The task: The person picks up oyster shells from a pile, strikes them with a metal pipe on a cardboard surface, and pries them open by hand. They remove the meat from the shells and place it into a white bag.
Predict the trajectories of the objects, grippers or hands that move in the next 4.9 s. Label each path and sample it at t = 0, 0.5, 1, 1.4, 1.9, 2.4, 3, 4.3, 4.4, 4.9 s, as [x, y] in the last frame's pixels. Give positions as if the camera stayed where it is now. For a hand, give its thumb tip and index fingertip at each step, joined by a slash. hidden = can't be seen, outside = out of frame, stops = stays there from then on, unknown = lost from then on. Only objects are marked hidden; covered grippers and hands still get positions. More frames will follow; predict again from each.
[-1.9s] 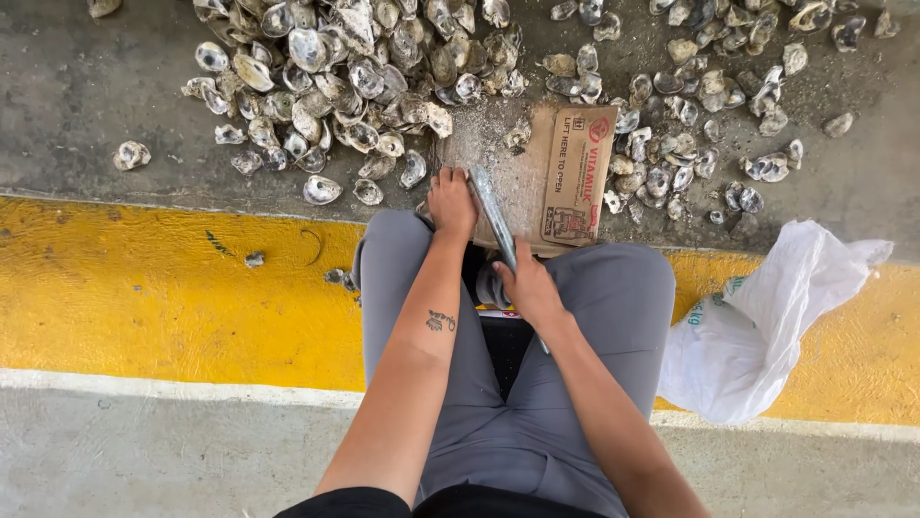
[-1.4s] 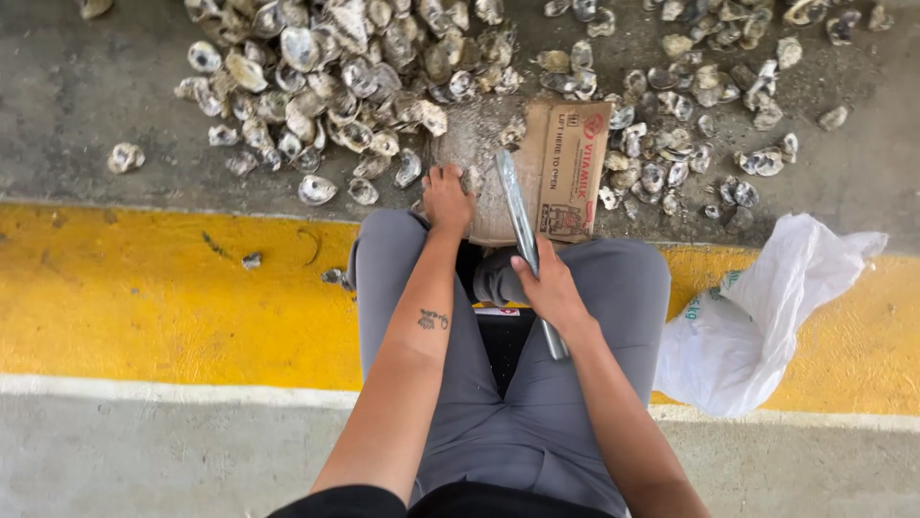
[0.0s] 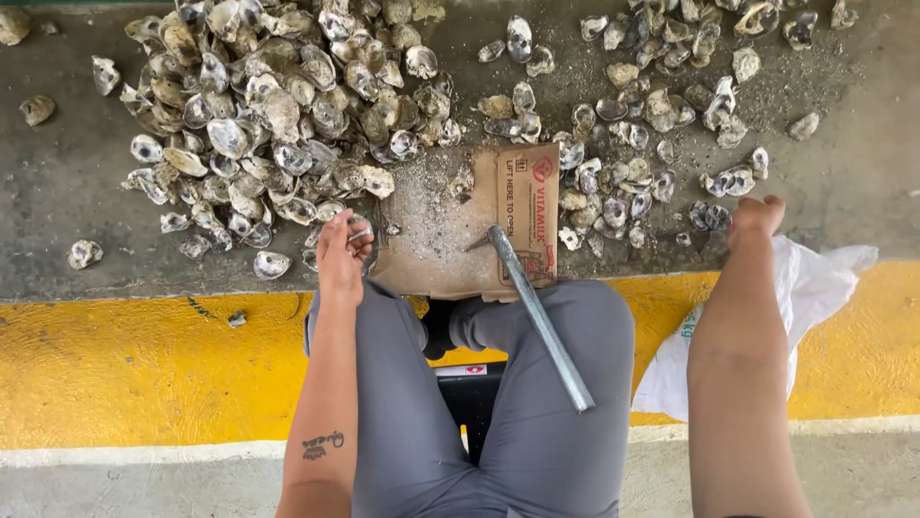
metal pipe with spike: [542, 318] [542, 318] [542, 318] [542, 318] [543, 309] [492, 291] [478, 296] stops
large white oyster shell: [729, 181] [706, 181] [609, 202] [439, 356] [422, 267] [406, 250] stops
left hand: [338, 221]/[348, 212] [346, 222]/[355, 218] [457, 277]/[459, 263] [450, 293]/[458, 286] [419, 246]/[418, 242] [427, 254]/[398, 225] [417, 249]/[414, 218] stops
right hand: [741, 203]/[767, 196] [725, 188]/[738, 192] [631, 195]/[639, 195] [500, 341]/[478, 339] [516, 330]/[534, 312] [461, 312]/[482, 277] [449, 316]/[466, 281] [451, 309]/[468, 276] stops

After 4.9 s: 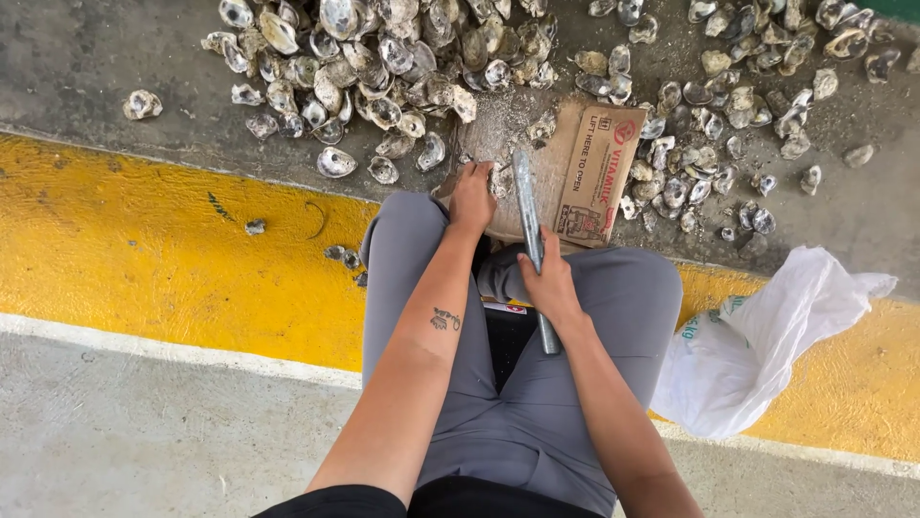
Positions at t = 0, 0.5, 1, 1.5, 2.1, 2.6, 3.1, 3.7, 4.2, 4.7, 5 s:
metal pipe with spike: [536, 252] [541, 243] [535, 252] [551, 247] [544, 248] [534, 249] [552, 255] [601, 239] stops
large white oyster shell: [500, 180] [499, 180] [498, 180] [497, 179] [482, 164] [488, 170] [486, 119] hidden hidden hidden hidden
small gray-white oyster shell: hidden hidden hidden hidden hidden hidden hidden hidden hidden [651, 171] [571, 199]
left hand: [489, 197]/[490, 163] [491, 198]/[492, 162] [485, 199]/[489, 164] [492, 199]/[487, 159] [470, 165]/[478, 170] [479, 177]/[471, 177] [486, 140]/[487, 140] [502, 167]/[485, 150] [505, 191]/[495, 175] [511, 200]/[503, 188] [555, 211]/[556, 200]
right hand: [522, 257]/[542, 228] [526, 251]/[551, 219] [522, 257]/[543, 226] [534, 251]/[558, 226] [528, 252]/[550, 226] [518, 255]/[541, 225] [535, 256]/[555, 231] [600, 231]/[605, 216] [712, 183]/[708, 192] [674, 190]/[674, 182] [598, 200]/[596, 194]

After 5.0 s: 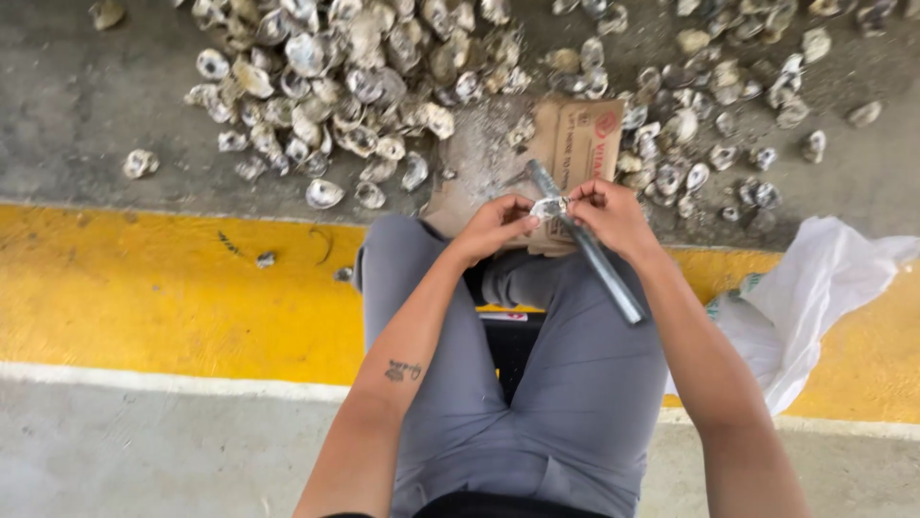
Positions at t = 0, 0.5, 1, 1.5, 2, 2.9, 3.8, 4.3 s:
metal pipe with spike: [585, 242] [566, 233] [515, 258] [513, 257] [515, 241] [514, 256] [522, 241] [526, 254]
small gray-white oyster shell: [548, 207] [470, 189] [470, 188] [471, 189] [472, 185] [469, 185] stops
left hand: [533, 222]/[534, 210] [467, 194]/[459, 187] [468, 198]/[456, 191] [473, 196]/[456, 192] [473, 196]/[456, 191] [472, 196]/[456, 192] [469, 194]/[451, 183] [462, 204]/[454, 180]
right hand: [574, 205]/[573, 199] [558, 253]/[572, 216] [507, 265]/[525, 232] [506, 266]/[524, 232] [505, 262]/[526, 227] [504, 264]/[522, 230] [504, 262]/[524, 233] [507, 264]/[526, 238]

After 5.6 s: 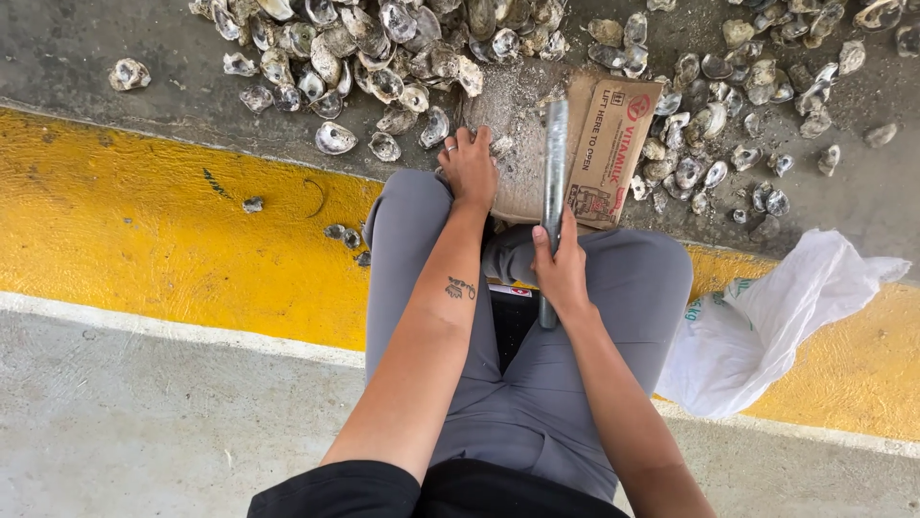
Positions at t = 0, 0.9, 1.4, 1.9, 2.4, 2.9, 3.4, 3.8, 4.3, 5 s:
metal pipe with spike: [553, 213] [541, 227] [552, 230] [585, 223] [584, 230] [584, 230] [584, 230] [585, 234] [569, 217] [547, 240]
round pale oyster shell: [710, 119] [710, 119] [710, 119] [710, 119] [710, 119] [704, 112] [642, 100] [516, 146] [500, 143] [502, 160]
left hand: [490, 159]/[486, 133] [483, 158]/[488, 133] [491, 157]/[487, 147] [476, 63]/[467, 53] [487, 124]/[489, 127] [503, 140]/[499, 138] [540, 166]/[534, 153] [518, 152]/[519, 145] [492, 145]/[486, 138] [496, 162]/[477, 143]
right hand: [533, 229]/[556, 203] [527, 236]/[549, 211] [539, 233]/[554, 212] [576, 224]/[596, 196] [696, 151]/[700, 142] [706, 145]/[726, 115] [633, 130]/[638, 122] [560, 202]/[587, 160] [555, 228]/[568, 204] [534, 251]/[555, 224]

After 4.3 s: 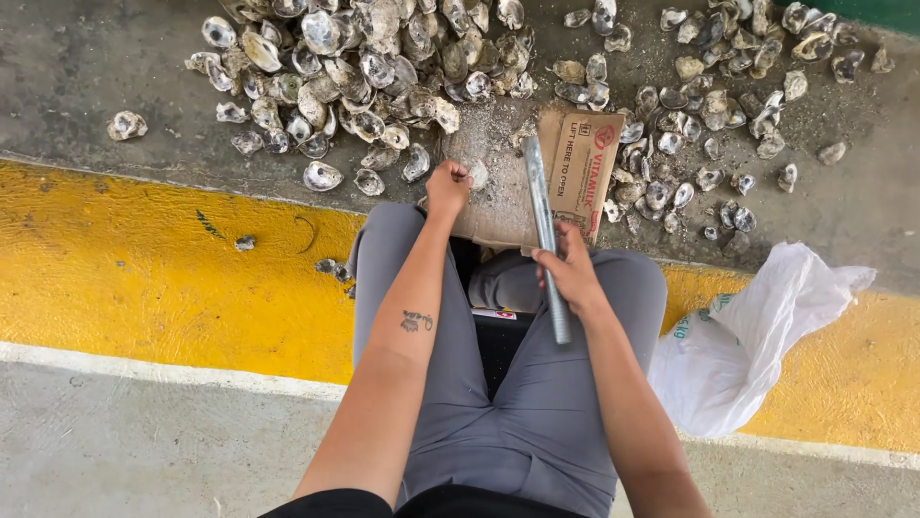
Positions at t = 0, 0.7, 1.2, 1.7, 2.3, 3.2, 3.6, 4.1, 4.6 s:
metal pipe with spike: [546, 240] [527, 263] [523, 260] [518, 261] [526, 245] [520, 255] [519, 264] [522, 256] [523, 245]
round pale oyster shell: [476, 176] [478, 191] [484, 194] [478, 191] stops
left hand: [470, 177]/[464, 171] [474, 193]/[455, 177] [480, 201]/[468, 200] [473, 191]/[466, 192] stops
right hand: [532, 252]/[544, 228] [514, 274]/[532, 248] [509, 274]/[526, 243] [506, 270]/[524, 241] [512, 266]/[533, 235] stops

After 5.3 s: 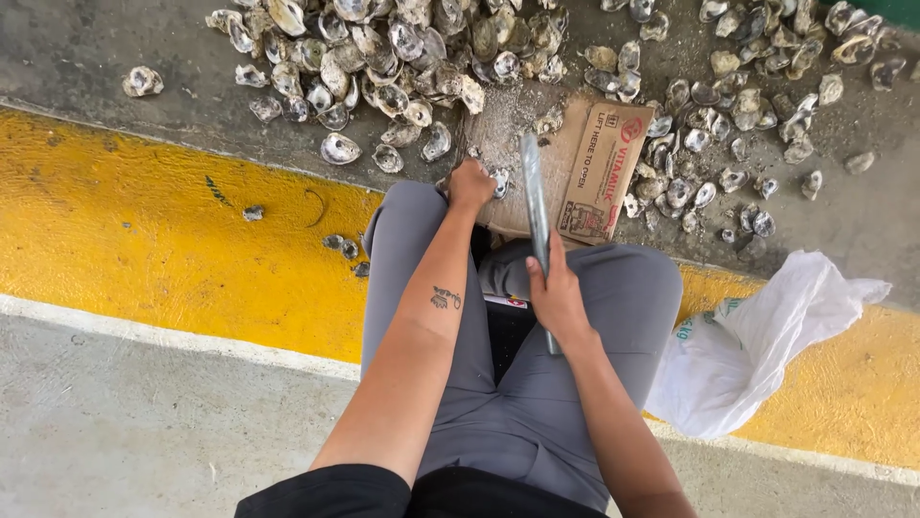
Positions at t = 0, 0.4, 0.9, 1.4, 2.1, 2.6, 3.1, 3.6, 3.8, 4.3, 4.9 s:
round pale oyster shell: [499, 181] [491, 163] [500, 179] [500, 173] stops
left hand: [489, 182]/[485, 177] [486, 168]/[486, 158] [483, 192]/[483, 159] [502, 186]/[480, 159] [506, 188]/[480, 161] [502, 187]/[479, 158] [504, 185]/[480, 165] [505, 184]/[480, 161] [506, 186]/[480, 164] [507, 182]/[480, 157] [506, 185]/[479, 167]
right hand: [530, 261]/[554, 228] [540, 258]/[554, 233] [527, 268]/[547, 240] [529, 256]/[552, 228] [529, 259]/[554, 231] [519, 269]/[541, 242] [530, 258]/[556, 231] stops

